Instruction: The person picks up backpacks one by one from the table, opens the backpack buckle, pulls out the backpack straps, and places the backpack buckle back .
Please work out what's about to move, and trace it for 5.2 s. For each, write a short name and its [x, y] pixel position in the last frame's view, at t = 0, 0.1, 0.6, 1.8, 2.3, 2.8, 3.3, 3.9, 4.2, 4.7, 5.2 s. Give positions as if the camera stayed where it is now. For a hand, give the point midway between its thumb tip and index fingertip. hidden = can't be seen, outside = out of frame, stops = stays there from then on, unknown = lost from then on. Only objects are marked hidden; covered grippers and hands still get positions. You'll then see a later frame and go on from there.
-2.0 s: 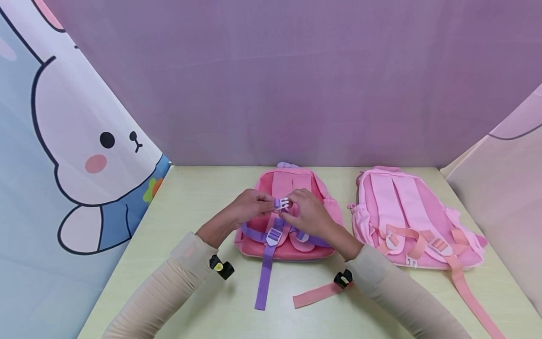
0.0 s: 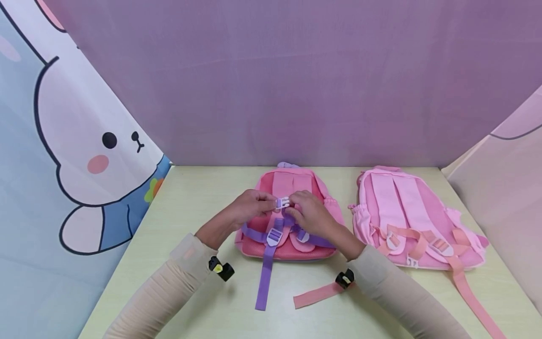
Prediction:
purple backpack strap with white buckle: [284, 202] [284, 203] [287, 210] [281, 222] [282, 225] [283, 227] [286, 229] [290, 234] [293, 235] [287, 246] hidden
left hand: [276, 204] [277, 205] [279, 211] [276, 220] [277, 223] [275, 226] [281, 230] [288, 234] [292, 230] [287, 233] unknown
right hand: [283, 210] [283, 210] [287, 210] [293, 222] [296, 228] [296, 229] [297, 232] [296, 237] stops

